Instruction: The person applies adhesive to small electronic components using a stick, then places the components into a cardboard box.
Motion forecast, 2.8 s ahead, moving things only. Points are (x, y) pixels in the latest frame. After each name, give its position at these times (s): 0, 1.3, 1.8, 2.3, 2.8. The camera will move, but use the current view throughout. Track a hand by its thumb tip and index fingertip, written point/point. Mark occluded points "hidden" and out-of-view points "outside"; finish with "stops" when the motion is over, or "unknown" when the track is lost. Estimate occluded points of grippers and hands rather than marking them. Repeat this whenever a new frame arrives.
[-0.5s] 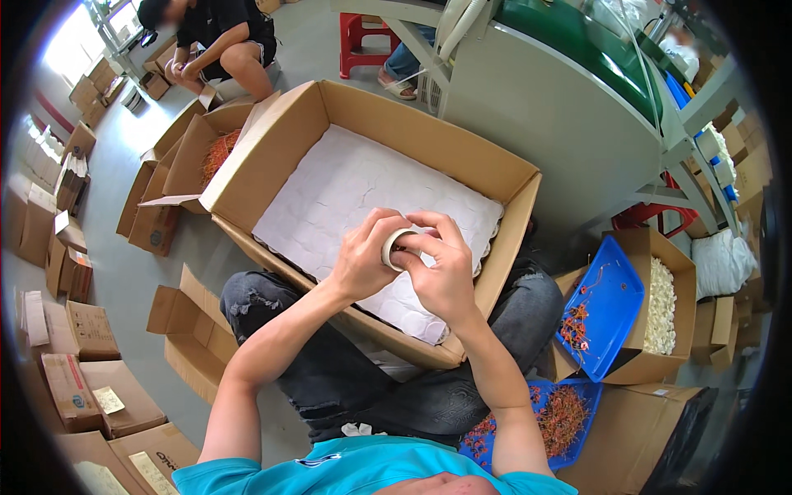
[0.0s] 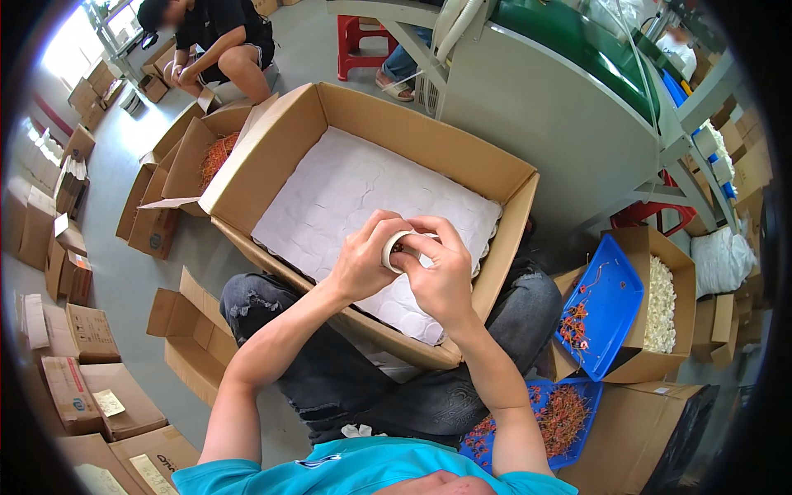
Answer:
white cup-shaped lamp housing: (395, 251) (383, 250) (385, 259) (391, 238) (555, 12)
left hand: (408, 255)/(408, 226) (393, 251)/(401, 227) (396, 266)/(403, 240) (408, 245)/(403, 213) (563, 27)/outside
right hand: (396, 256)/(396, 243) (389, 254)/(385, 246) (388, 262)/(384, 254) (407, 244)/(403, 230) (437, 226)/(442, 201)

